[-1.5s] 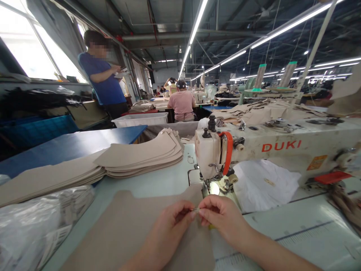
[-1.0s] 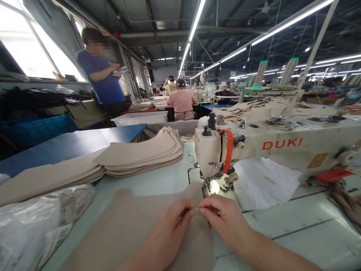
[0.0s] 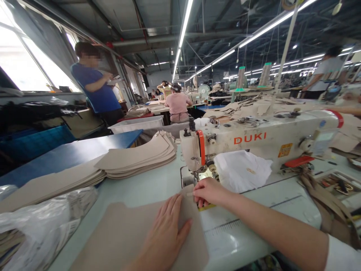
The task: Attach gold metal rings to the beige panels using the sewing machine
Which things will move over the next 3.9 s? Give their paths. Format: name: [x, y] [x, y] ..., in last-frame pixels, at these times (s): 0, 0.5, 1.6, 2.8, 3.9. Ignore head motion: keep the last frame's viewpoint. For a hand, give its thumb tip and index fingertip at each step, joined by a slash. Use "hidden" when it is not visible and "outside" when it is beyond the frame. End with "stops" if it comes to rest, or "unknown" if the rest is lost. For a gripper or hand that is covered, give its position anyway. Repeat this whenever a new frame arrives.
beige fabric panel: [141, 241] [143, 243] [147, 236] [150, 228] [159, 222]
beige tab with gold ring: [190, 194] [191, 194] [192, 195] [193, 196] [198, 187]
left hand: [187, 219]/[182, 198] [187, 198]/[191, 201] [188, 196]/[191, 202] [192, 195]/[194, 199] [197, 190]/[200, 190]
right hand: [195, 195]/[195, 198] [194, 196]/[194, 198] [210, 220]/[204, 218] [197, 218]/[196, 216] [201, 202]/[201, 200]

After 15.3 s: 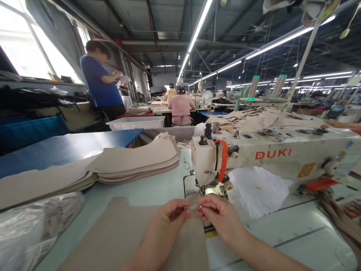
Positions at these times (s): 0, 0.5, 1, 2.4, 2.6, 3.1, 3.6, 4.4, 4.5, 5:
gold metal ring: [200, 208] [201, 206] [199, 208] [199, 211] [199, 214] [195, 219] [198, 214] [196, 216] [196, 217] [198, 219]
small beige fabric tab: [190, 210] [196, 208] [197, 211] [194, 211] [195, 214] [194, 221] [198, 216] [198, 216] [199, 217] [203, 217]
left hand: [190, 213]/[191, 210] [190, 212]/[192, 217] [192, 218]/[196, 223] [195, 203]/[194, 209] [202, 214]/[198, 214] [190, 224]/[192, 224] [199, 221]/[192, 221] [193, 219]/[193, 218] [193, 220]/[194, 219] [188, 217]/[193, 207]
right hand: [200, 210]/[200, 208] [202, 205]/[198, 205] [203, 207]/[198, 209] [198, 210]/[201, 211] [198, 213]/[201, 213] [200, 229]/[200, 226] [204, 217]/[203, 221] [204, 219]/[201, 221] [205, 219]/[202, 223] [210, 219]/[208, 222]

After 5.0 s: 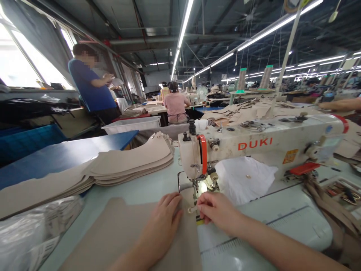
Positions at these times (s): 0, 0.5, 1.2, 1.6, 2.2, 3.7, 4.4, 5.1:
beige fabric panel: [135, 241] [135, 258] [140, 260] [141, 258] [142, 259] [140, 253] [137, 259] [153, 230]
small beige fabric tab: [194, 209] [190, 207] [194, 201] [194, 205] [194, 206] [195, 206] [193, 205] [197, 189]
left hand: [180, 209]/[185, 200] [183, 217]/[187, 209] [190, 208]/[194, 214] [190, 207]/[194, 212] [191, 207]/[194, 213] [194, 207]/[196, 211] [191, 211]/[196, 210] [197, 193]/[200, 194]
right hand: [200, 209]/[198, 212] [196, 210]/[195, 214] [198, 203]/[197, 209] [200, 212]/[202, 215] [210, 233]/[207, 229] [198, 227]/[198, 223] [198, 224]/[198, 222] [203, 203]/[202, 202]

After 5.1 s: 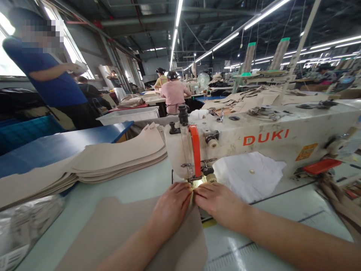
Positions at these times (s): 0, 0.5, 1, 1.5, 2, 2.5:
left hand: [192, 194]/[195, 195] [192, 191]/[195, 191] [190, 193]/[195, 192] [190, 199]/[193, 189] stops
right hand: [199, 205]/[197, 203] [199, 202]/[197, 200] [200, 208]/[197, 205] [199, 215]/[199, 212] [198, 211]/[199, 210] [198, 211]/[200, 209]

